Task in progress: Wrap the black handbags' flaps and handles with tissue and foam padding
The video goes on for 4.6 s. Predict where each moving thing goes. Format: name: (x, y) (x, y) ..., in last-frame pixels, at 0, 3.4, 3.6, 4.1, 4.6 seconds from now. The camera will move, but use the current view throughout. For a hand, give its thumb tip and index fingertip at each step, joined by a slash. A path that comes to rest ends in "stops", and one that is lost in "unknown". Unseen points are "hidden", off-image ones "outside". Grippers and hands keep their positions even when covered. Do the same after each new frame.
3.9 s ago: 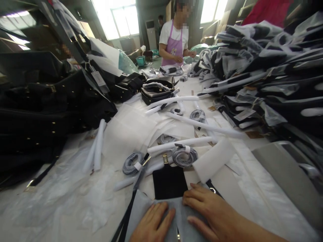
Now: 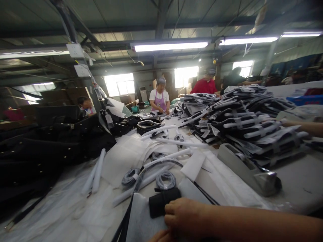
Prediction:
black handbag with gold clasp: (166, 214) (167, 207) stops
white rectangular foam pad: (193, 165) (171, 226) (171, 223) hidden hidden
white foam tube: (167, 158) (167, 158) (167, 158) (168, 158) (185, 148)
right hand: (175, 236)/(173, 228) (168, 240)/(163, 224) (172, 233)/(167, 226) (168, 159)/(167, 155) (204, 156)/(195, 148)

